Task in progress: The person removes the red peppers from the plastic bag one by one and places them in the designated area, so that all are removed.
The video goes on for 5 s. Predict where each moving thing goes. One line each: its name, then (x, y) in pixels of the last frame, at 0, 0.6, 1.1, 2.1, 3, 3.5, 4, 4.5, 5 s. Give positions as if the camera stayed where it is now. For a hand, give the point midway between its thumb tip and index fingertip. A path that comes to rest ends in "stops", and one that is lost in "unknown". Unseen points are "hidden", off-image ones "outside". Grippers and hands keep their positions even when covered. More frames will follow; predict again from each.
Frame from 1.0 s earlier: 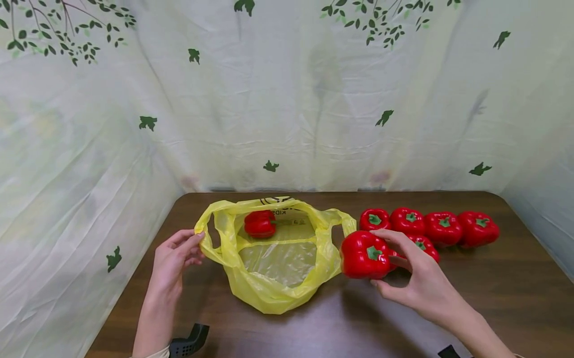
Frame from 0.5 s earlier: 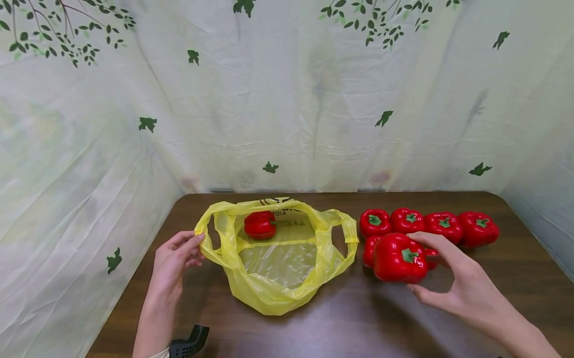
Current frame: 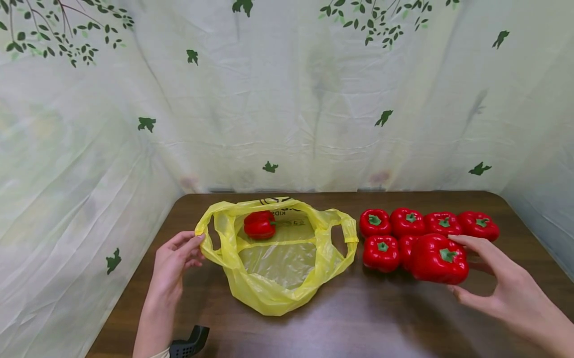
red bell pepper: (439, 260) (469, 265) (468, 263) (457, 258) stops
right hand: (438, 265) (469, 268) (466, 267) (459, 261) (441, 239) (381, 251) (321, 256) (278, 240) (268, 230)

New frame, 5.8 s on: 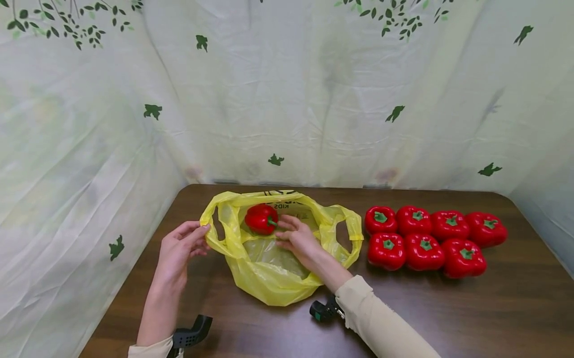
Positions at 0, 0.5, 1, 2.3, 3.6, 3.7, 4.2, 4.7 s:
red bell pepper: (262, 219) (261, 221) (262, 224) (267, 227) (258, 229) (257, 230) (255, 235) (255, 240)
right hand: (272, 224) (265, 231) (262, 236) (269, 233) (256, 230) (255, 232) (250, 233) (248, 239)

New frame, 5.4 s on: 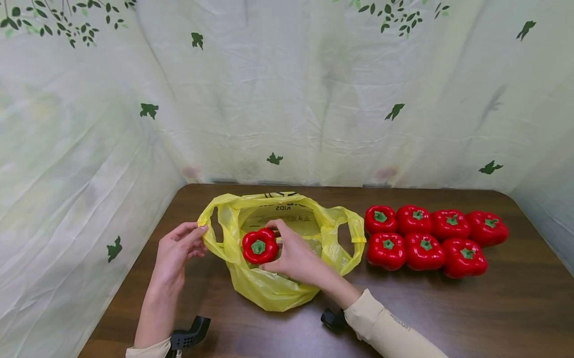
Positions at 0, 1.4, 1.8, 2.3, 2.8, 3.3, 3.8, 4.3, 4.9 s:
red bell pepper: (260, 247) (322, 250) (353, 255) (389, 254) (440, 254) (495, 253) (528, 256) (525, 265) (511, 263)
right hand: (254, 246) (313, 251) (343, 255) (380, 252) (434, 252) (490, 253) (523, 251) (520, 259) (507, 260)

